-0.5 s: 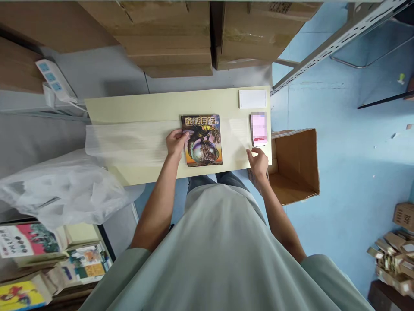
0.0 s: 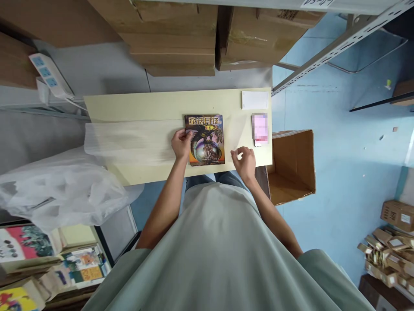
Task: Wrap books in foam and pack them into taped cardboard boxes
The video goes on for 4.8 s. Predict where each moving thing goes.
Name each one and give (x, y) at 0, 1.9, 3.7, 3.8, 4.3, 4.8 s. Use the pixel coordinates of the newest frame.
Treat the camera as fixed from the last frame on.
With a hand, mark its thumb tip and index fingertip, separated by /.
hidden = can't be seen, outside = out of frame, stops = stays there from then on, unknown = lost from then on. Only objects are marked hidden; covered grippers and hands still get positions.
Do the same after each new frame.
dark illustrated book: (204, 140) (204, 139) (163, 144) (162, 145) (165, 140) (218, 139)
white foam sheet: (155, 143) (152, 142) (163, 145) (162, 145) (166, 141) (214, 140)
left hand: (191, 132)/(186, 130) (220, 154)/(205, 146) (168, 164)/(174, 173) (167, 163)/(173, 172) (146, 152)/(153, 141) (200, 150)/(204, 139)

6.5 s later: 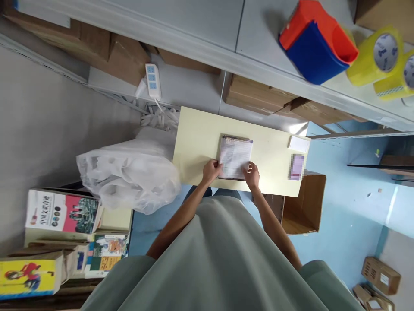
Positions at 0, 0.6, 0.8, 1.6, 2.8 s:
dark illustrated book: (234, 157) (210, 141) (213, 145) stops
white foam sheet: (234, 158) (210, 142) (213, 146) stops
left hand: (220, 164)/(218, 163) (192, 149)/(192, 146) (184, 164)/(187, 162) (145, 296)/(151, 283) outside
right hand: (242, 167)/(246, 162) (220, 154)/(224, 149) (218, 162)/(221, 158) (182, 260)/(185, 243) outside/(84, 308)

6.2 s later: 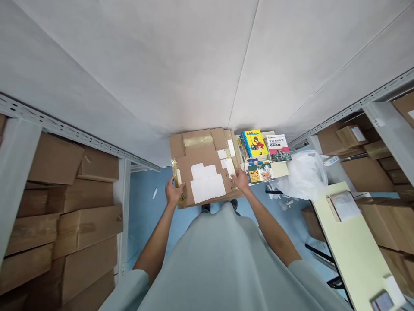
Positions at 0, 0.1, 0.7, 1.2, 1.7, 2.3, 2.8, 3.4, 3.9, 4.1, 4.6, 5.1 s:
cardboard box with white labels: (204, 168) (204, 169) (242, 152) (349, 219) (394, 265) outside outside (382, 254) (381, 251) (371, 249) (382, 253) (372, 249)
left hand: (184, 182)/(176, 177) (182, 181)/(175, 176) (196, 170)/(184, 159) (326, 176)/(320, 145) (404, 232)/(380, 218) outside outside (405, 235)/(391, 223) (394, 232)/(384, 225) (380, 228)/(375, 225) (397, 235)/(384, 220) (390, 237)/(381, 229)
right hand: (232, 174)/(233, 171) (230, 175)/(231, 174) (270, 180)/(274, 186) outside/(410, 292) outside outside outside outside/(405, 281) outside/(404, 280) outside/(407, 282) outside outside/(405, 283)

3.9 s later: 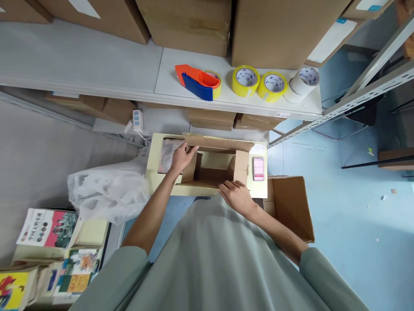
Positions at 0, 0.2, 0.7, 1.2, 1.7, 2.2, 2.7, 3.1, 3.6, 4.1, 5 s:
orange and blue tape dispenser: (199, 83) (199, 83) (199, 83) (199, 83) (199, 83) (199, 83) (194, 82) (195, 87) (191, 156) (193, 170) (191, 170)
left hand: (197, 147)/(192, 150) (196, 152)/(195, 153) (183, 169)/(180, 153) (193, 165)/(192, 159) (193, 164)/(193, 162) (185, 133)/(190, 129) (161, 101)/(171, 96) (144, 127)/(151, 120) (136, 160)/(141, 150) (152, 167)/(157, 168) (186, 165)/(190, 169)
right hand: (219, 189)/(221, 191) (224, 181)/(227, 185) (237, 188)/(249, 163) (240, 171)/(241, 166) (240, 166)/(241, 162) (242, 138)/(242, 131) (194, 86)/(202, 78) (191, 99)/(203, 90) (185, 169)/(194, 155) (187, 181)/(198, 166) (179, 171)/(204, 175)

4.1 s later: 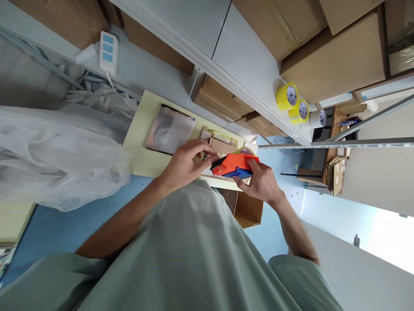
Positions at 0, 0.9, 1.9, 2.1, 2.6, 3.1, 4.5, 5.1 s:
cardboard box with white labels: (219, 151) (217, 159) (223, 159) (224, 158) (230, 161) (227, 161) (247, 165) (261, 172)
orange and blue tape dispenser: (235, 165) (240, 166) (249, 170) (247, 169) (240, 167) (272, 176) (265, 162) (256, 71)
left hand: (216, 156)/(214, 158) (201, 151)/(197, 155) (209, 162)/(213, 150) (208, 162)/(212, 149) (212, 151)/(208, 149) (208, 149)/(204, 148) (226, 144)/(228, 143) (278, 99)/(280, 101)
right hand: (233, 175)/(240, 162) (233, 165)/(251, 174) (243, 168)/(256, 176) (241, 168)/(252, 174) (238, 165)/(242, 163) (269, 176)/(275, 181) (265, 163)/(267, 167) (258, 81)/(263, 72)

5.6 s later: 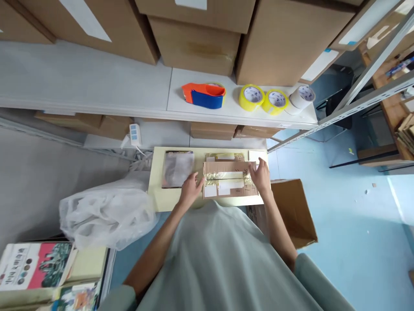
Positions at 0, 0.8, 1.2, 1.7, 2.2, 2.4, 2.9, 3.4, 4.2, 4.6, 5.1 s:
dark illustrated book: (178, 169) (178, 169) (178, 169) (178, 169) (178, 169) (178, 169) (178, 169) (178, 169) (179, 169) (179, 170) (166, 157)
white foam sheet: (178, 169) (178, 169) (178, 169) (178, 169) (178, 169) (178, 169) (178, 169) (178, 169) (178, 170) (179, 170) (166, 158)
cardboard box with white labels: (230, 177) (232, 179) (229, 178) (228, 182) (231, 168) (229, 179) (226, 181) (224, 173) stops
left hand: (204, 177)/(202, 174) (202, 177)/(200, 179) (203, 197)/(201, 194) (202, 170)/(200, 166) (201, 182)/(200, 181) (194, 184)/(198, 191) (208, 195)/(200, 184) (206, 193)/(196, 177) (180, 169)/(164, 169) (182, 169)/(167, 168) (164, 163)/(151, 158)
right hand: (248, 162)/(256, 157) (257, 180)/(254, 181) (253, 195)/(251, 193) (253, 171)/(248, 176) (261, 181)/(252, 181) (264, 177)/(252, 179) (246, 174)/(247, 160) (244, 150)/(248, 152) (241, 170)/(244, 171) (246, 185)/(249, 186) (240, 170)/(241, 167)

